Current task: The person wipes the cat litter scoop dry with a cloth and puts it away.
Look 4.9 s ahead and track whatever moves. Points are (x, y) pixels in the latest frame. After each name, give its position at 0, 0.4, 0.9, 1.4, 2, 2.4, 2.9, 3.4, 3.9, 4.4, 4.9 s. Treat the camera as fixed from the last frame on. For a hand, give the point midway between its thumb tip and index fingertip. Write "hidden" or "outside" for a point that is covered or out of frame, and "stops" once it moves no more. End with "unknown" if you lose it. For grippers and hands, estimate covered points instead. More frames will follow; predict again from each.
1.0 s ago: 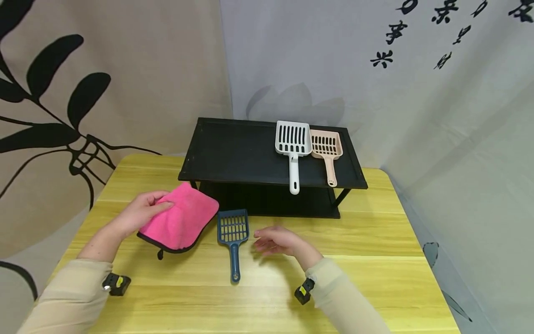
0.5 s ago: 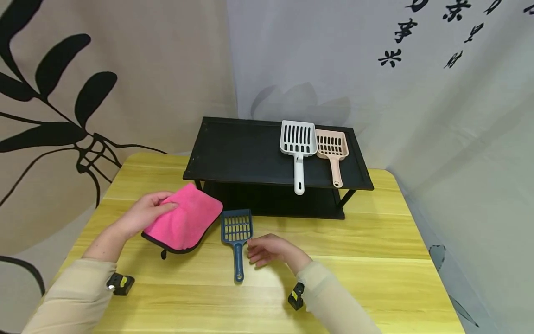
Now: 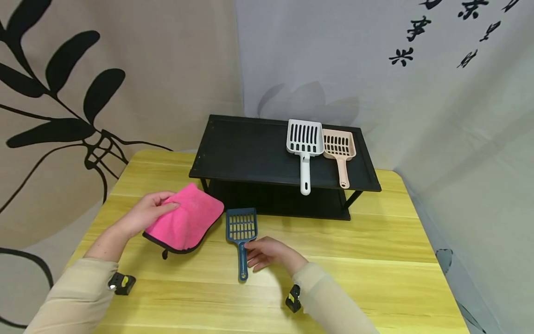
pink cloth: (187, 220) (187, 220) (190, 220) (198, 218) (220, 226) (245, 237) (243, 236) (230, 225) (231, 228) (246, 232) (241, 235)
blue litter scoop: (242, 236) (243, 235) (251, 231) (267, 235) (260, 234) (264, 240) (266, 238) (269, 232) (263, 237) stops
left hand: (177, 202) (177, 202) (180, 202) (189, 198) (226, 210) (251, 234) (248, 233) (231, 220) (240, 210) (254, 222) (247, 220)
right hand: (240, 251) (240, 248) (254, 240) (276, 241) (272, 240) (271, 240) (273, 241) (280, 238) (274, 240) (268, 241) (268, 238)

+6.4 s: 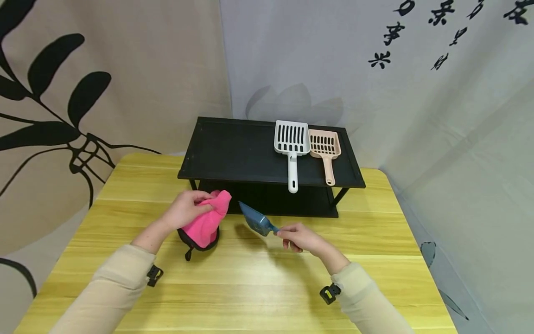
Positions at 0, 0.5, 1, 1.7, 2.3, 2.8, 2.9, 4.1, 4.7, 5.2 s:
pink cloth: (207, 221) (224, 228) (220, 228) (207, 222) (229, 223) (217, 224) (214, 224) (222, 246) (203, 233) (197, 234)
blue litter scoop: (261, 223) (253, 229) (254, 228) (257, 230) (252, 240) (254, 238) (254, 239) (263, 240) (264, 220) (250, 183)
left hand: (210, 203) (231, 213) (228, 212) (212, 202) (235, 213) (226, 213) (224, 212) (229, 226) (202, 213) (192, 214)
right hand: (271, 235) (262, 240) (264, 235) (271, 239) (266, 241) (270, 239) (270, 240) (281, 238) (283, 221) (268, 195)

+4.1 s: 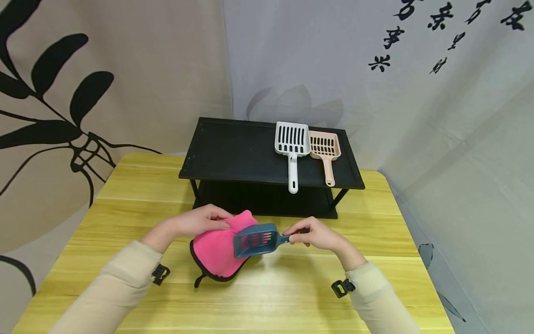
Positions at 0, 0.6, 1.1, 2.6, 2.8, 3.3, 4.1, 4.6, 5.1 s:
pink cloth: (223, 246) (203, 232) (198, 233) (199, 229) (199, 229) (197, 230) (197, 231) (194, 230) (181, 225)
blue litter scoop: (263, 239) (265, 219) (251, 184) (253, 165) (253, 162) (256, 154) (257, 150) stops
left hand: (230, 226) (203, 213) (193, 213) (193, 209) (192, 209) (191, 211) (191, 213) (187, 211) (173, 205)
right hand: (281, 238) (283, 221) (268, 195) (265, 193) (262, 188) (259, 181) (255, 182) (254, 184) (261, 200)

